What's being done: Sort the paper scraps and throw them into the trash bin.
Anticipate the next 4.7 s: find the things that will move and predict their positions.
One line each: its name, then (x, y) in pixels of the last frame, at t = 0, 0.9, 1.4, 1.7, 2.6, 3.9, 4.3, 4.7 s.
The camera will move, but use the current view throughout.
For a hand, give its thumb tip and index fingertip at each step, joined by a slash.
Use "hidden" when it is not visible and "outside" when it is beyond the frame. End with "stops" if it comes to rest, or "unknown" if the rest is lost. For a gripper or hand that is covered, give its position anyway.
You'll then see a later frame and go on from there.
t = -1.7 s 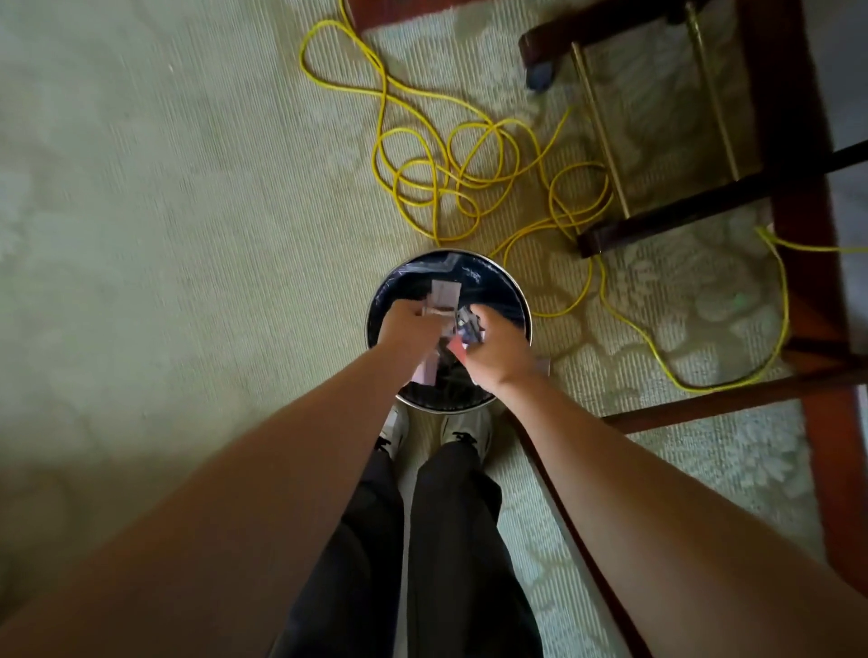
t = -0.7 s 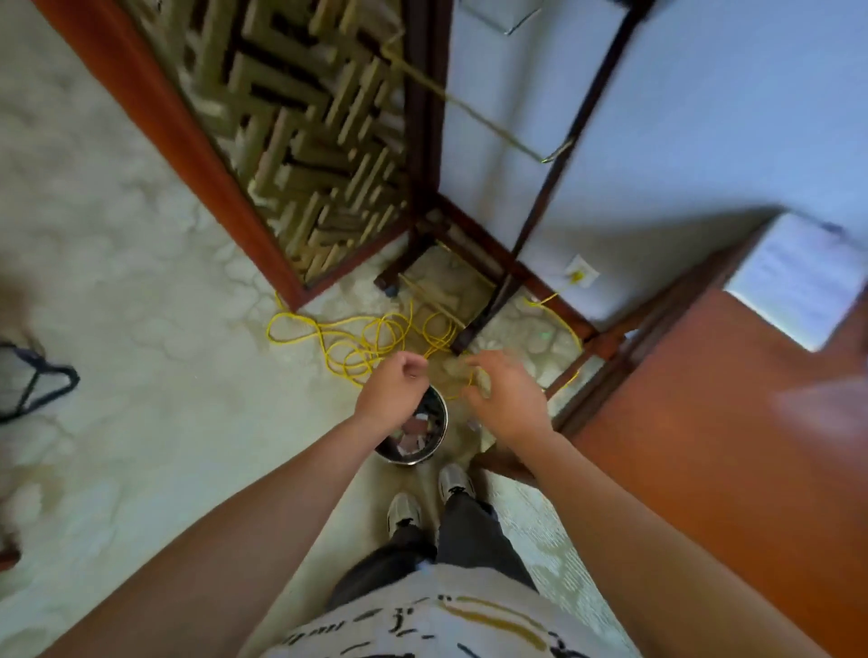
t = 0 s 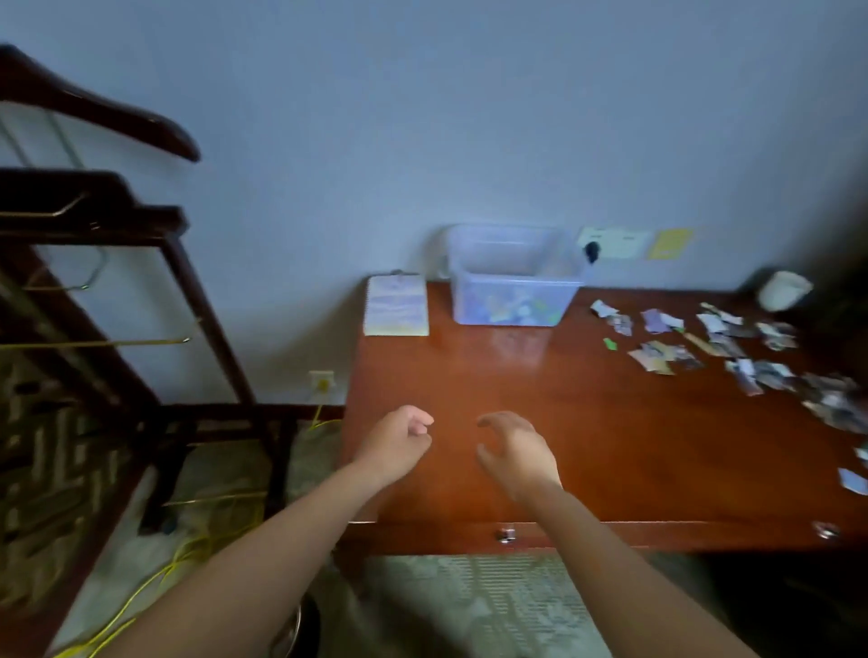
blue and gray paper scraps: (853, 480) (853, 480) (853, 480) (853, 480) outside outside outside outside
left hand: (426, 433)/(434, 422) (816, 493)/(821, 482) outside outside outside outside/(863, 445) outside outside
right hand: (481, 443)/(476, 419) outside outside outside outside outside outside outside

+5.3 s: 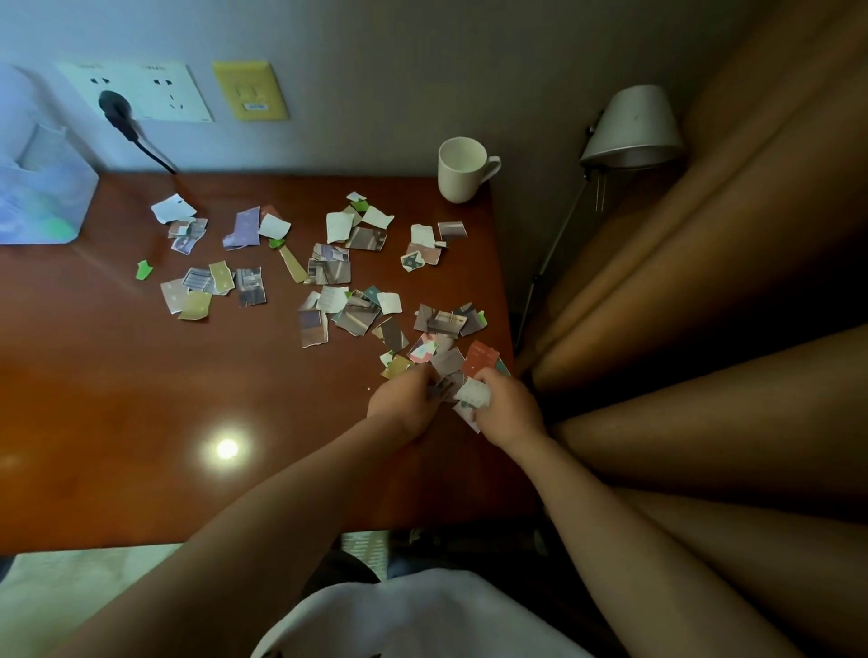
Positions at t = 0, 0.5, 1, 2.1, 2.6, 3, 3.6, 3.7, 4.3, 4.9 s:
blue and gray paper scraps: (443, 388) (445, 372) (443, 375) (444, 382) (391, 353) (260, 371) outside outside outside outside
white and teal paper scraps: (472, 396) (468, 375) (469, 377) (465, 388) (440, 361) (303, 361) outside outside outside outside
left hand: (438, 385)/(435, 379) (451, 387)/(438, 347) (447, 390)/(430, 342) (447, 393)/(429, 368) (399, 367)/(391, 358) (264, 379)/(256, 369) outside outside outside outside
right hand: (471, 407)/(470, 383) (473, 385)/(473, 351) (472, 391)/(475, 362) (464, 398)/(468, 377) (451, 367)/(440, 334) (316, 361)/(296, 330) outside outside outside outside

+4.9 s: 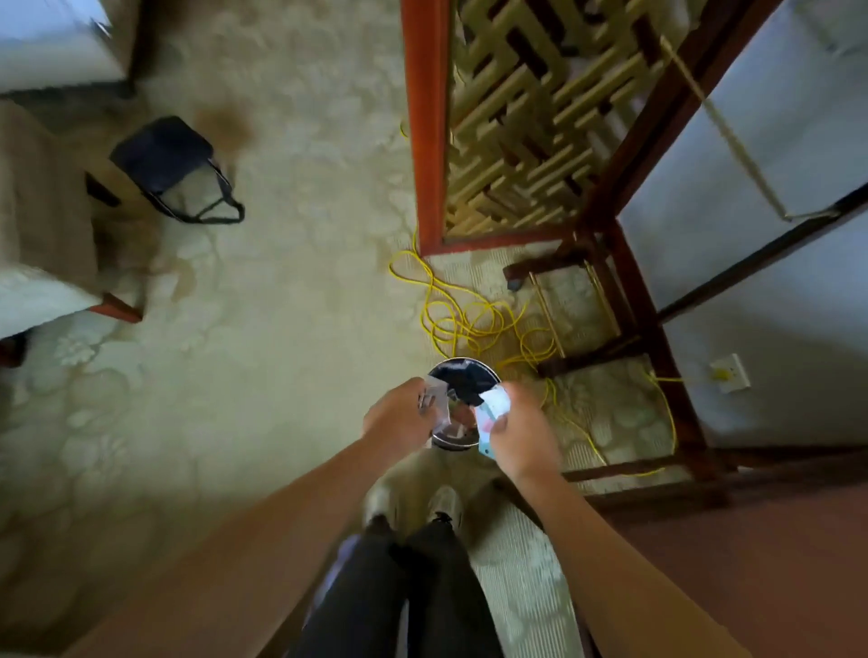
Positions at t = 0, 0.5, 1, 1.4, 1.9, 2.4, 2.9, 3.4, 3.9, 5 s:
blue and gray paper scraps: (434, 402) (450, 386) (457, 385) hidden hidden hidden hidden hidden hidden hidden
white and teal paper scraps: (491, 412) (472, 391) (469, 392) hidden hidden hidden hidden hidden hidden hidden
left hand: (426, 404)/(422, 403) (446, 379)/(444, 385) (447, 389)/(448, 384) (476, 364)/(484, 364) (625, 440)/(633, 443) outside outside unknown
right hand: (496, 411)/(497, 387) (471, 389)/(480, 377) (476, 409)/(479, 395) (509, 393)/(520, 378) (659, 511)/(686, 492) outside unknown

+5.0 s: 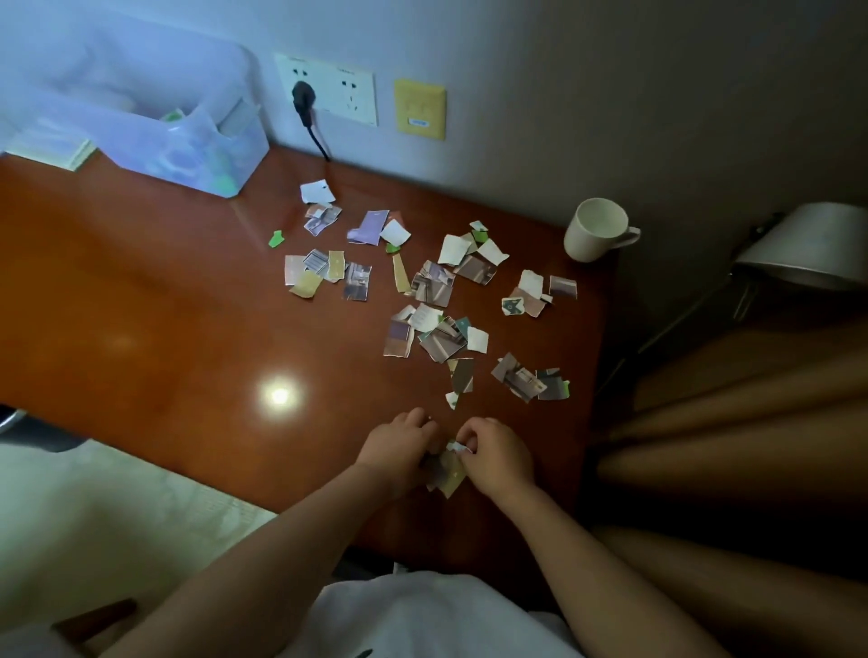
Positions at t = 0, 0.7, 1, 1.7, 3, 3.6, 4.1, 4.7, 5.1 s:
gray printed paper scraps: (433, 465) (445, 424) (454, 439) (423, 392) (413, 372) (424, 338) (447, 329) (452, 333) (437, 345)
white, pink and tan paper scraps: (454, 459) (476, 442) (482, 443) (488, 417) (461, 374) (459, 385) (499, 345) (475, 343) (484, 337)
left hand: (432, 471)/(432, 443) (451, 411)/(441, 422) (472, 441)/(451, 423) (425, 402)/(437, 394) (429, 384)/(422, 381) (442, 346)/(432, 346) (461, 348)/(432, 316) (459, 344)/(442, 332) (444, 351)/(436, 354)
right hand: (462, 443)/(457, 438) (485, 425)/(493, 425) (480, 440)/(483, 422) (484, 418)/(478, 399) (456, 384)/(467, 356) (457, 391)/(460, 380) (498, 343)/(493, 325) (469, 347)/(476, 337) (471, 343)/(477, 350)

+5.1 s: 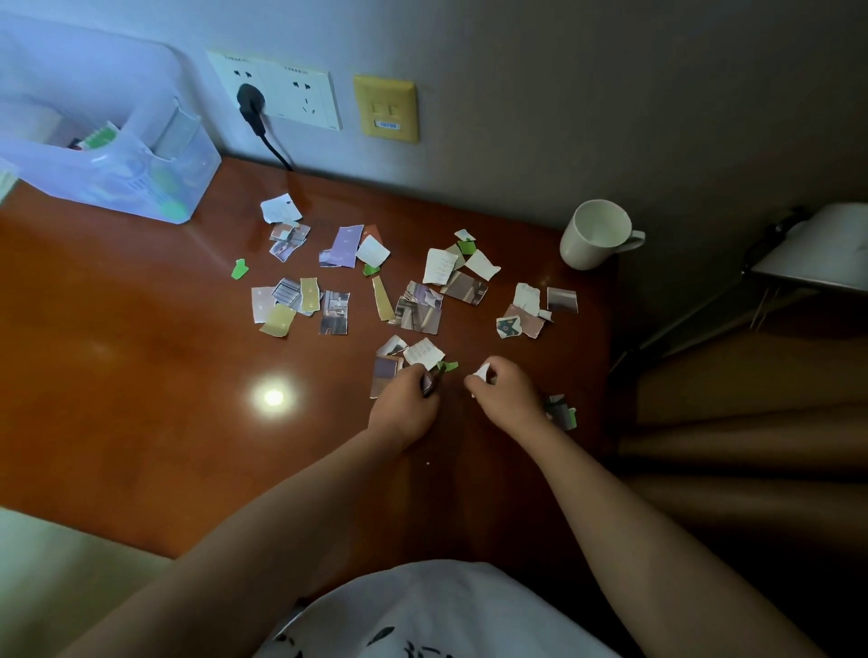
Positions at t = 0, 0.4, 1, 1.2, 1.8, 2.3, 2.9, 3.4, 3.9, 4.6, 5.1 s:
gray printed paper scraps: (430, 381) (389, 405) (28, 496) outside outside outside outside outside outside hidden hidden
white, pink and tan paper scraps: (481, 372) (456, 410) (96, 481) outside outside outside outside outside outside hidden hidden
left hand: (438, 388)/(429, 391) (395, 422)/(396, 418) (55, 514)/(44, 520) outside outside outside outside outside outside outside outside
right hand: (467, 378)/(474, 387) (440, 417)/(441, 413) (95, 494)/(95, 498) outside outside outside outside outside outside outside outside

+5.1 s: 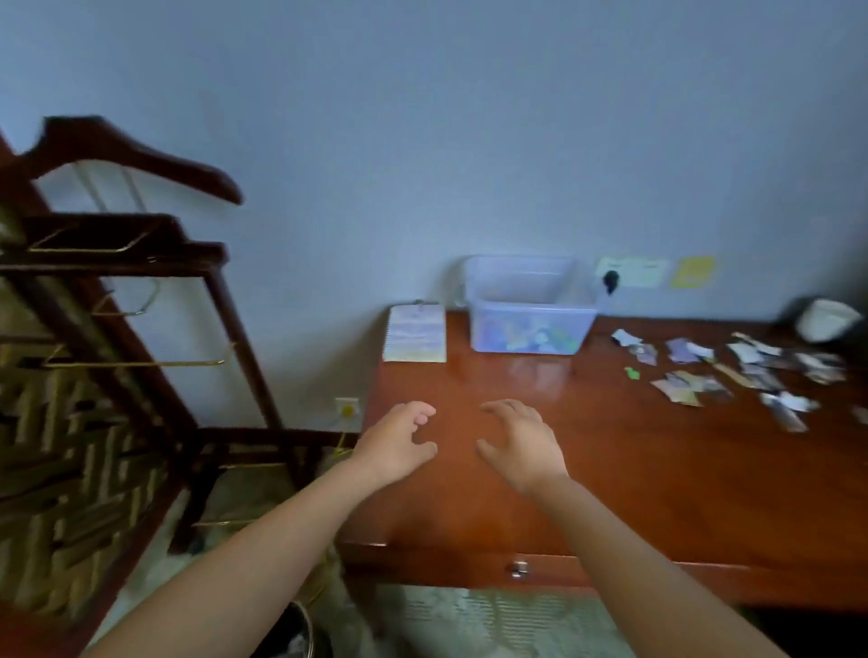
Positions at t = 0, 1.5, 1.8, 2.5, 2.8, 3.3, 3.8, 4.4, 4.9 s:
brown photo scraps: hidden outside outside outside outside (864, 440) (842, 418) (834, 426) (832, 428)
left hand: (436, 443)/(434, 410) outside outside outside outside outside/(863, 410) (858, 403)/(858, 397) (857, 414)/(846, 408) (859, 416)/(846, 412)
right hand: (479, 439)/(480, 405) outside outside outside outside outside outside outside outside

